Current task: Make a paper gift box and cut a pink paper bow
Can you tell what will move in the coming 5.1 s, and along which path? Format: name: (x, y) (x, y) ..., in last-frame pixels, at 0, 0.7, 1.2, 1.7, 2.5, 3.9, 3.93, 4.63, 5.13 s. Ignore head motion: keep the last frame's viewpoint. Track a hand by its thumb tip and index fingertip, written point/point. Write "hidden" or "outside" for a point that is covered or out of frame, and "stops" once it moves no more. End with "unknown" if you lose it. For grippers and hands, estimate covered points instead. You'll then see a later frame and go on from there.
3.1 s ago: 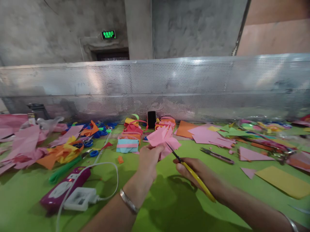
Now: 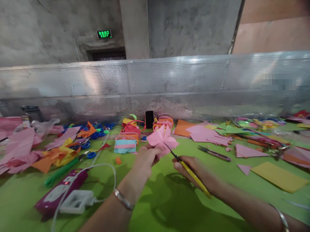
pink paper bow: (162, 140) (160, 138) (161, 139) (161, 139) (162, 140) (162, 142) (162, 142) (166, 144) (168, 145)
left hand: (166, 149)/(162, 145) (165, 146)/(163, 141) (165, 147)/(163, 143) (165, 148)/(163, 144) (165, 146)/(162, 147) (166, 148)/(160, 155) (166, 148)/(159, 155) unknown

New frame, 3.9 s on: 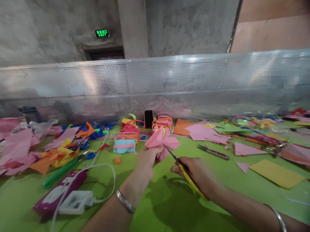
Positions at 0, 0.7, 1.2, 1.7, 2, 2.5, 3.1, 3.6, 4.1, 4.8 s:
pink paper bow: (162, 142) (165, 144) (167, 145) (168, 145) (168, 145) (164, 143) (166, 145) (169, 149) (167, 148) (158, 139)
yellow-handled scissors: (183, 168) (182, 168) (182, 167) (183, 168) (182, 167) (183, 168) (193, 153) (192, 154) (191, 154) (189, 166)
right hand: (172, 166)/(179, 174) (172, 165)/(181, 172) (173, 164)/(180, 169) (174, 164)/(180, 170) (174, 164)/(179, 169) (173, 166)/(179, 171) (178, 150)/(180, 145) (179, 155)/(178, 148) (177, 154)/(178, 149) (175, 169)/(180, 173)

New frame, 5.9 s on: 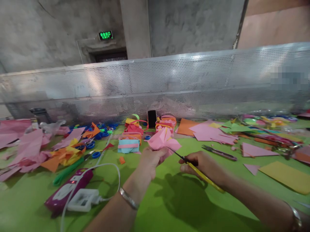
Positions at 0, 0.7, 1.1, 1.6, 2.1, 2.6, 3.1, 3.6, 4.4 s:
pink paper bow: (164, 141) (164, 141) (164, 141) (165, 141) (166, 142) (165, 142) (164, 142) (169, 145) (177, 154)
yellow-handled scissors: (193, 166) (194, 167) (193, 166) (193, 166) (195, 166) (192, 167) (192, 168) (193, 156) (193, 157)
left hand: (170, 149)/(166, 148) (170, 149)/(166, 144) (171, 150)/(167, 148) (171, 152)/(167, 151) (170, 152)/(167, 151) (169, 152)/(166, 152) (167, 155)/(163, 154) (172, 154)/(171, 149) (185, 160)/(185, 151)
right hand: (179, 169)/(180, 169) (179, 170)/(181, 173) (177, 168)/(184, 175) (178, 166)/(192, 176) (178, 171)/(193, 176) (177, 169)/(191, 177) (180, 172)/(187, 177) (177, 157)/(179, 152) (179, 158)/(178, 147)

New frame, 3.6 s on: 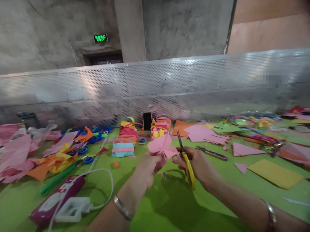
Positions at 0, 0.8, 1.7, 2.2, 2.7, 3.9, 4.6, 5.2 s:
pink paper bow: (163, 148) (171, 157) (152, 142) (157, 143) (158, 143) (160, 146) (159, 146) (172, 155)
yellow-handled scissors: (186, 159) (187, 159) (184, 170) (182, 168) (182, 169) (181, 170) (182, 168) (194, 147)
left hand: (166, 156)/(165, 152) (179, 163)/(179, 154) (156, 148)/(152, 149) (159, 149)/(157, 147) (160, 151)/(160, 150) (163, 154)/(163, 153) (161, 152)/(160, 151) (175, 163)/(172, 165)
right hand: (170, 160)/(173, 154) (173, 161)/(172, 150) (173, 172)/(183, 176) (169, 168)/(181, 175) (169, 168)/(182, 174) (169, 166)/(181, 173) (172, 167)/(182, 171) (180, 149)/(180, 142)

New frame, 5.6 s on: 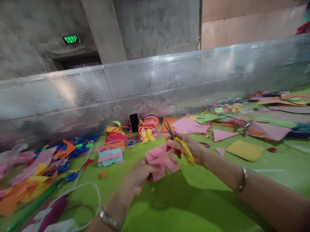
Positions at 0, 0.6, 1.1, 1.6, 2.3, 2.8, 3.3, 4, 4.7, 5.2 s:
pink paper bow: (161, 161) (162, 167) (164, 165) (157, 146) (151, 153) (131, 142) (138, 143) (144, 145) stops
yellow-handled scissors: (179, 142) (173, 152) (173, 155) (175, 144) (170, 153) (170, 165) (171, 164) (171, 163) (170, 164) (170, 166)
left hand: (165, 169)/(165, 163) (164, 163)/(166, 163) (159, 159)/(160, 162) (169, 160)/(166, 153) (155, 154)/(153, 153) (137, 148)/(134, 150) (147, 148)/(141, 153) (151, 151)/(147, 149) stops
right hand: (164, 148)/(167, 142) (164, 159)/(162, 149) (170, 156)/(171, 156) (163, 147)/(167, 142) (158, 158)/(160, 149) (157, 167)/(158, 167) (156, 168)/(161, 172) (156, 167)/(168, 174) (155, 168)/(168, 176) (155, 169)/(164, 176)

